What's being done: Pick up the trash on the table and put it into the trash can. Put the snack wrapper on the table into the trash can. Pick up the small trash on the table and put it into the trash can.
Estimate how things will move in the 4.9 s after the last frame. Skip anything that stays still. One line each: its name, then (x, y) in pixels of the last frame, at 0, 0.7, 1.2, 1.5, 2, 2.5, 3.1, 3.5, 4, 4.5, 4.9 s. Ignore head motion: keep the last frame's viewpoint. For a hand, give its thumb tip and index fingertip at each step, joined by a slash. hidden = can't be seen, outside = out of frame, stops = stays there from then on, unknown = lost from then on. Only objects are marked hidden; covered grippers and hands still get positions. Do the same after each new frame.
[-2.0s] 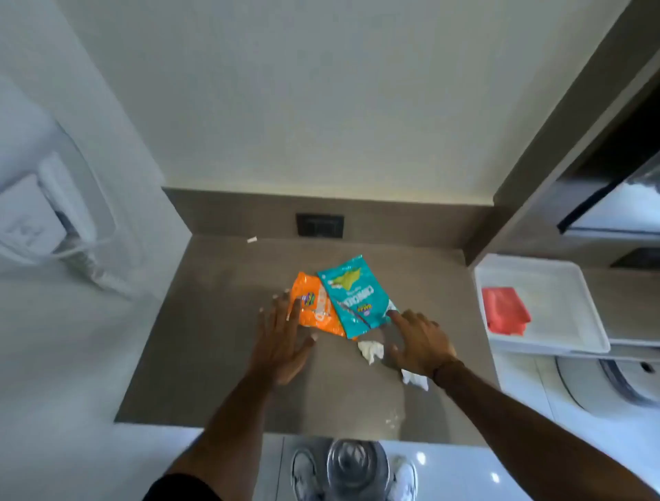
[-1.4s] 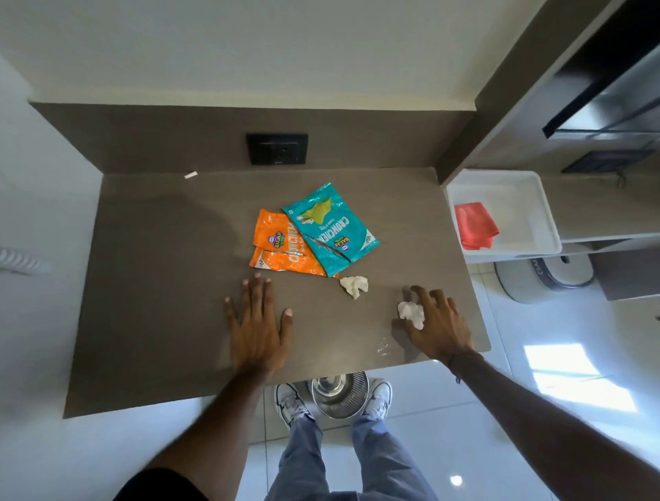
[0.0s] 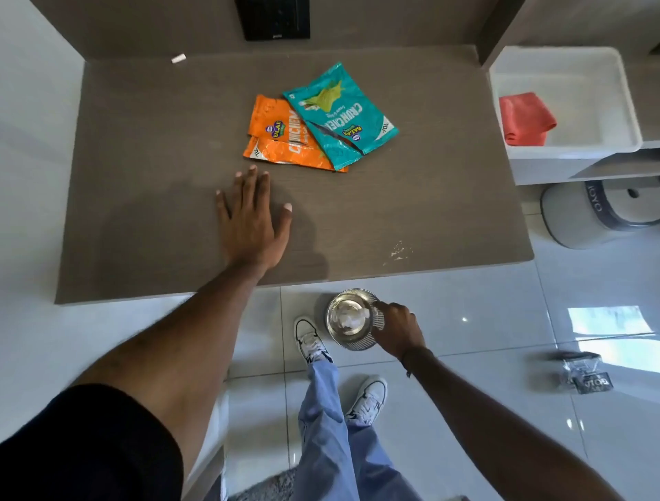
teal snack wrapper: (340, 116) (334, 111) (308, 128) (320, 144) (397, 243) (385, 335) (357, 321) (343, 330) stops
orange snack wrapper: (286, 135) (286, 135) (285, 82) (314, 91) (406, 183) (367, 309) (355, 311) (351, 321) stops
small white scrap: (178, 58) (178, 58) (178, 58) (178, 58) (178, 58) (178, 58) (178, 58) (178, 58) (178, 58) (196, 82) (213, 105)
left hand: (283, 206)/(260, 177) (275, 180)/(257, 172) (294, 121)/(285, 118) (310, 136)/(305, 124) (337, 166)/(335, 182) (319, 228)/(309, 198) (316, 225)/(305, 194) (317, 227)/(308, 198) (226, 178)/(203, 151) (227, 184)/(203, 154) (226, 187)/(205, 158)
right hand: (378, 327)/(371, 308) (352, 131)/(373, 106) (318, 139)/(327, 93) (334, 128)/(337, 124) (433, 196)/(427, 184) (414, 325)/(398, 317) (376, 324)/(374, 320) (377, 293)/(371, 291) (245, 112)/(243, 97) (177, 58)/(171, 59) (205, 105)/(213, 103)

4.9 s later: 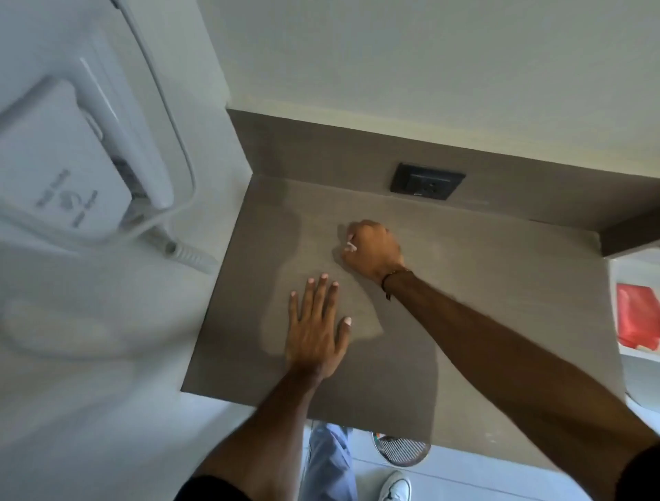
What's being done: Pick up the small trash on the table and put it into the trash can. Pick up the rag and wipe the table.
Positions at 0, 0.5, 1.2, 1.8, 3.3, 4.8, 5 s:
teal snack wrapper: (414, 485) (414, 485) (414, 485) hidden hidden (392, 442) (402, 476)
orange snack wrapper: (391, 424) (391, 424) (391, 424) (391, 424) (391, 424) (393, 423) (399, 452)
small white scrap: (352, 246) (458, 480) hidden hidden hidden hidden hidden
red rag: (638, 316) (638, 316) (638, 316) (634, 314) (525, 338) hidden (565, 324)
round metal trash can: (401, 448) (401, 448) (401, 448) (401, 448) (401, 448) (402, 433) (410, 460)
left hand: (344, 319)/(330, 286) (393, 375)/(371, 336) (421, 374)/(402, 336) (633, 334)/(615, 296) (575, 353)/(577, 327) (383, 450)/(375, 450) (386, 466)/(380, 469)
right hand: (350, 252)/(355, 247) (462, 488)/(459, 481) (552, 467)/(555, 462) outside (625, 363)/(625, 367) (423, 459)/(423, 460) (442, 482)/(442, 485)

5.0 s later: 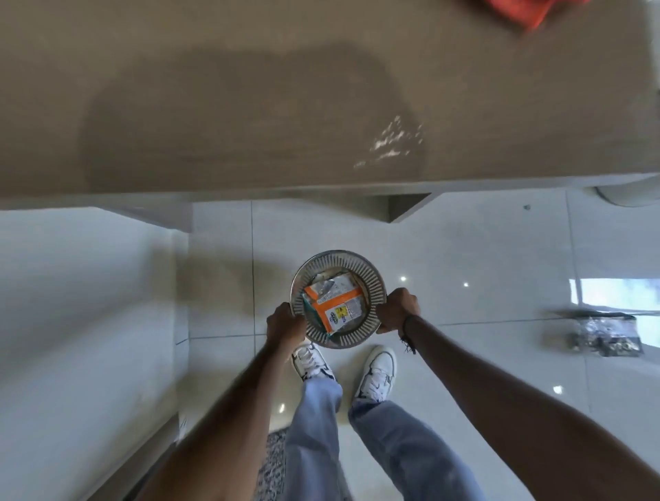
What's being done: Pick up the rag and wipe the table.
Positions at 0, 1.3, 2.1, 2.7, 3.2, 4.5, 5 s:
teal snack wrapper: (310, 309) (277, 345) (259, 345) (250, 369) (292, 356) (286, 293) hidden
orange snack wrapper: (336, 303) (295, 306) (290, 302) (283, 314) (314, 306) (311, 278) (319, 288)
red rag: (531, 10) outside (309, 257) (433, 98) (454, 87) stops
round metal trash can: (337, 299) (310, 295) (294, 294) (295, 298) (327, 303) (316, 284) (322, 287)
left hand: (307, 312)/(304, 320) (255, 307)/(250, 308) (227, 316)/(223, 302) (231, 333)/(221, 321) (283, 309)/(276, 310) (289, 322)/(291, 307) (328, 228)/(348, 214)
right hand: (381, 312)/(383, 317) outside (327, 284)/(315, 263) outside/(540, 16) (399, 291)/(417, 275) (340, 298)/(336, 293) (425, 246)/(399, 241)

